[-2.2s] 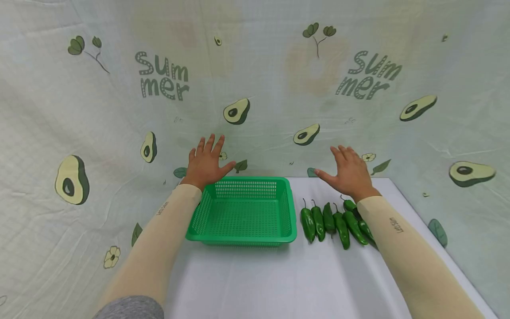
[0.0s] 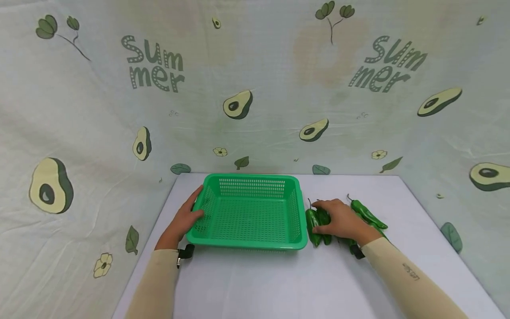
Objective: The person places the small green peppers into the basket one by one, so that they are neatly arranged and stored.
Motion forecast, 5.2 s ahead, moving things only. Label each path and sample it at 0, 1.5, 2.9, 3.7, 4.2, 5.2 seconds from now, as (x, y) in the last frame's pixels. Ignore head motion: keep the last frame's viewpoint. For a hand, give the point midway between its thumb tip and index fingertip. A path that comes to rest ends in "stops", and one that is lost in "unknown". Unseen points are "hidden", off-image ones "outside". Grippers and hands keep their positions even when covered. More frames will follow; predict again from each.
small green pepper: (313, 227) (313, 229) (319, 223) (327, 201) (309, 185) (249, 189)
right hand: (316, 220) (314, 224) (318, 216) (326, 196) (309, 178) (248, 183)

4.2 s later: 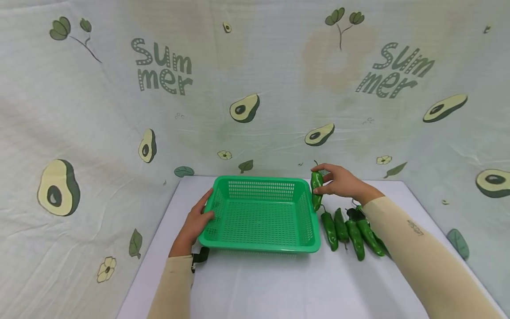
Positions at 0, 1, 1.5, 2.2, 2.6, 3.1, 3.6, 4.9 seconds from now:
small green pepper: (316, 190) (255, 193) (237, 200) (229, 213) (230, 217) stops
right hand: (315, 182) (255, 186) (235, 194) (229, 207) stops

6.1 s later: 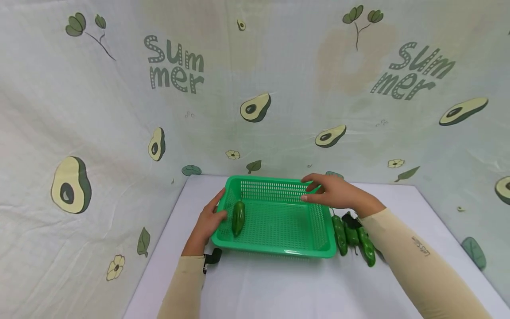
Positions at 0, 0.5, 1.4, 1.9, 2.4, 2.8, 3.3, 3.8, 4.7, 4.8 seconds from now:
right hand: (304, 193) (339, 209) (341, 225) (338, 226) (334, 227) (335, 228) (336, 228) (337, 224) (341, 217) (341, 216)

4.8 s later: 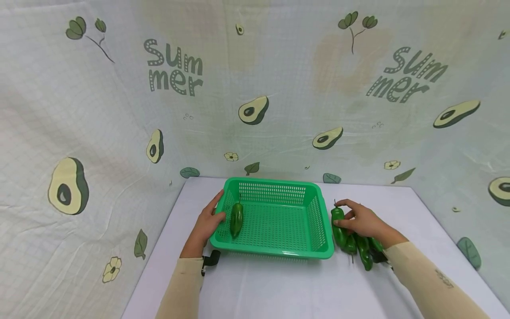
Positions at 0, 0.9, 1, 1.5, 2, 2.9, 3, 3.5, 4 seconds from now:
small green pepper: (339, 227) (342, 212) (341, 208) (329, 198) (304, 196) (270, 208) (267, 208) (255, 213) (252, 216)
right hand: (339, 217) (342, 202) (342, 198) (330, 189) (306, 187) (270, 198) (267, 198) (256, 202) (253, 207)

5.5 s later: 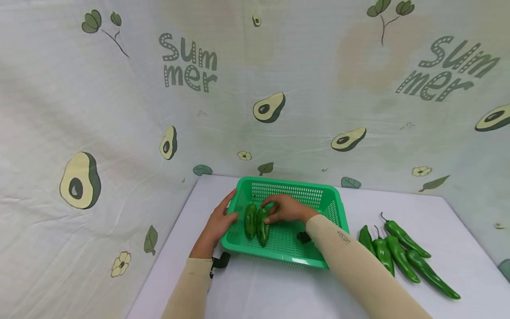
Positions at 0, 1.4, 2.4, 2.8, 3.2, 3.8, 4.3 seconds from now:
right hand: (265, 217) (265, 214) (275, 213) (300, 207) (328, 207) (365, 228) (378, 235)

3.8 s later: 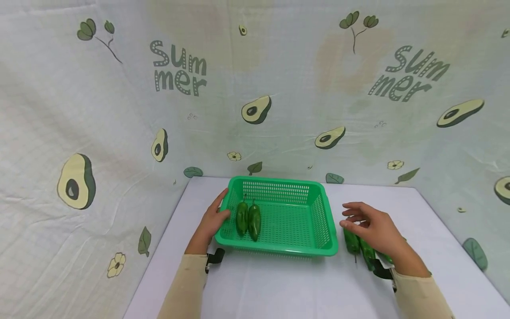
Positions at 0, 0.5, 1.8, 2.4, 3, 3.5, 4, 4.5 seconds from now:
right hand: (346, 217) (358, 223) (355, 232) (354, 234) (349, 235) (347, 237) (349, 235) (351, 233)

